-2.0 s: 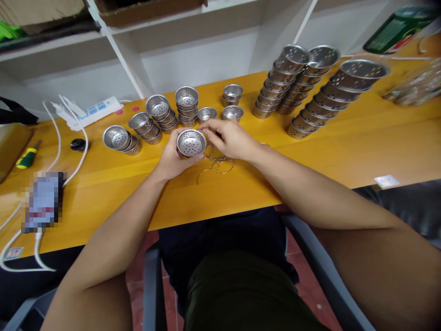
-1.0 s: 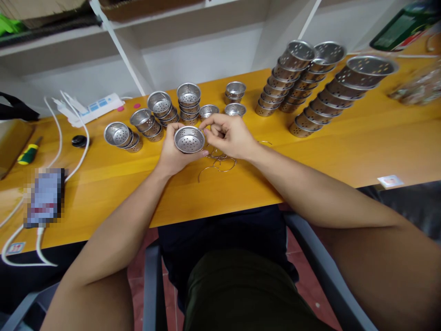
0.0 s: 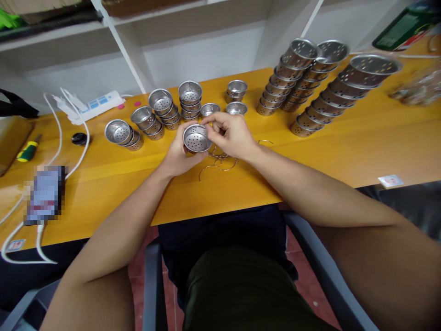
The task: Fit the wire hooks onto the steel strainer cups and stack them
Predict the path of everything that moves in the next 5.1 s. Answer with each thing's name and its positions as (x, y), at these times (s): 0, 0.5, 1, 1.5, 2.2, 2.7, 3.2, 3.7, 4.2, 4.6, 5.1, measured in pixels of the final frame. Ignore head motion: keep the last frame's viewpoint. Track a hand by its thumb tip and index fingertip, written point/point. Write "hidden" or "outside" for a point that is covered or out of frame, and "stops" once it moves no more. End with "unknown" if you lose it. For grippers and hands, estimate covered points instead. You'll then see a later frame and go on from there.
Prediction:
perforated steel strainer cup: (197, 140) (193, 139) (194, 139) (195, 140) (191, 139) (194, 140) (193, 139) (191, 137) (212, 117) (213, 100) hidden
curved wire hook: (207, 127) (206, 127) (205, 128) (204, 128) (201, 138) (202, 139) (200, 134) hidden hidden hidden hidden
left hand: (212, 157)/(196, 125) (212, 156)/(194, 128) (213, 157)/(194, 126) (214, 159)/(195, 127) (208, 150)/(195, 131) (211, 154)/(196, 128) (209, 152)/(194, 127) (205, 153)/(190, 125) (210, 155)/(192, 124) (200, 148)/(190, 126) (200, 148)/(191, 128)
right hand: (201, 130)/(199, 129) (201, 133)/(200, 131) (199, 132)/(200, 130) (198, 131)/(199, 130) (197, 145)/(201, 140) (198, 150)/(203, 141) (199, 145)/(197, 136) (195, 154)/(191, 144) (206, 136)/(207, 104) (207, 113)/(212, 101) unknown

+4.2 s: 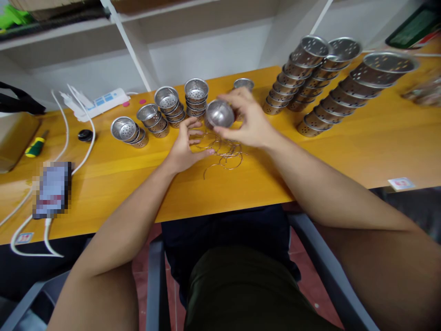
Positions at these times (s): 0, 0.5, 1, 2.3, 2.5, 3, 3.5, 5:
perforated steel strainer cup: (219, 115) (219, 98) hidden (221, 105) stops
left hand: (215, 154)/(198, 122) (205, 146)/(195, 125) (205, 146)/(196, 126) (204, 144)/(197, 124) (204, 145)/(199, 126) (204, 147)/(199, 128) (205, 149)/(200, 129) (205, 150)/(200, 125)
right hand: (212, 135)/(213, 102) (212, 112)/(218, 100) unknown

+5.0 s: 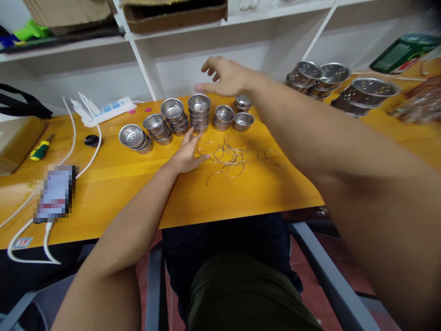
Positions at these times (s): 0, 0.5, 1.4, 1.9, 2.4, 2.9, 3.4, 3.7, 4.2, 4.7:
perforated steel strainer cup: (243, 101) (242, 98) (217, 140) (251, 126) (264, 132) (274, 132) stops
perforated steel strainer cup: (240, 109) (240, 106) (208, 150) (199, 139) (194, 134) (197, 134) (197, 135) (198, 135) (205, 143) (208, 146)
left hand: (208, 157)/(203, 133) (206, 154)/(203, 135) (217, 161)/(207, 130) (213, 152)/(198, 127) (206, 148)/(184, 123) (208, 148)/(190, 122) (209, 149)/(191, 122) (208, 150)/(193, 124) (213, 159)/(206, 137) (215, 162)/(209, 135)
right hand: (199, 92)/(204, 73) (236, 110)/(245, 94) (200, 154)/(209, 137) (232, 144)/(228, 120) (250, 146)/(255, 131) (238, 149)/(240, 156) (235, 147)/(233, 144) (224, 134)/(229, 132) (220, 134)/(226, 132) (218, 140)/(224, 140)

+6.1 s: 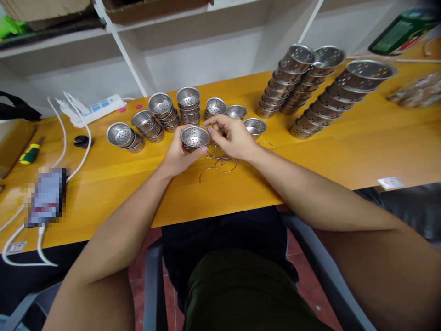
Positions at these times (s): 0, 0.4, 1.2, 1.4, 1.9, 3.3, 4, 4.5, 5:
perforated steel strainer cup: (195, 139) (198, 141) (193, 141) (195, 143) (195, 142) (211, 123) (216, 104) stops
curved wire hook: (207, 130) (206, 131) (204, 140) (205, 141) (202, 142) hidden hidden hidden hidden
right hand: (205, 132)/(200, 130) (205, 134)/(200, 133) (199, 149)/(203, 143) (200, 151)/(206, 142) (197, 151)/(205, 143) (206, 142)/(203, 109) (207, 124)/(203, 90) (210, 126)/(203, 108) (202, 127)/(203, 101)

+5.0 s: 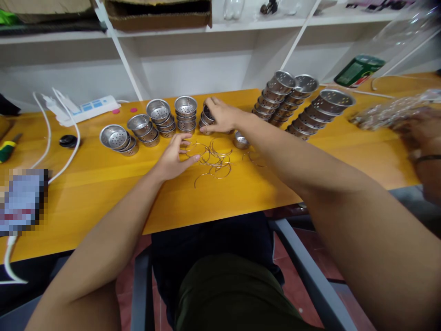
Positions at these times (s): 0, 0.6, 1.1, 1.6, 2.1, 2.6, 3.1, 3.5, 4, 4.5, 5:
perforated steel strainer cup: (232, 127) (232, 127) (232, 127) (232, 127) (232, 127) (241, 109) (187, 144) (188, 143) (190, 142) (185, 144) (185, 141)
curved wire hook: hidden hidden hidden hidden hidden hidden hidden (211, 150) (212, 144) (208, 141) (205, 137)
left hand: (197, 158)/(192, 139) (197, 158)/(194, 140) (197, 158)/(194, 142) (197, 159)/(194, 142) (197, 158)/(194, 141) (196, 158)/(191, 138) (199, 156)/(183, 129) (199, 155)/(184, 127) (198, 156)/(182, 127) (198, 157)/(180, 130) (195, 153)/(180, 124)
right hand: (197, 135)/(199, 110) (202, 131)/(196, 108) (200, 134)/(195, 112) (197, 134)/(193, 109) (212, 116)/(215, 92) (226, 119)/(229, 100) (203, 139)/(201, 137) (216, 153)/(216, 156) (213, 148)/(215, 143) (203, 139)/(206, 136) (199, 133)/(205, 131)

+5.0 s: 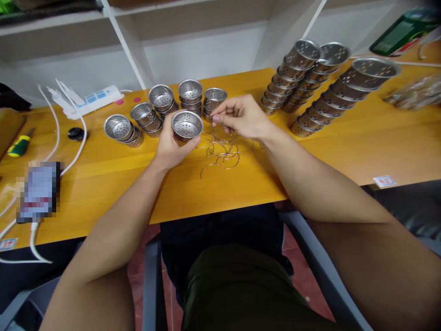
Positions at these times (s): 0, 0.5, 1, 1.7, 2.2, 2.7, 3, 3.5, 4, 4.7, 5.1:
perforated steel strainer cup: (187, 126) (189, 127) (196, 134) (199, 136) (196, 137) (195, 136) (195, 136) (193, 132) (221, 81) (218, 91) (214, 91)
curved wire hook: (211, 124) (207, 123) (206, 125) (203, 123) (206, 135) (204, 136) (204, 135) hidden hidden hidden hidden
left hand: (200, 142)/(184, 111) (208, 144)/(188, 109) (211, 152)/(196, 118) (213, 153)/(198, 123) (212, 154)/(199, 124) (211, 151)/(198, 123) (213, 149)/(199, 121) (206, 151)/(191, 117) (206, 148)/(192, 116) (205, 148)/(193, 119) (204, 148)/(194, 120)
right hand: (204, 120)/(211, 118) (197, 123)/(204, 121) (192, 128)/(201, 128) (193, 127)/(198, 124) (208, 148)/(207, 135) (202, 149)/(206, 136) (202, 148)/(203, 133) (191, 153)/(188, 127) (212, 89)/(223, 81) (208, 110)/(208, 83) (210, 117)/(203, 82)

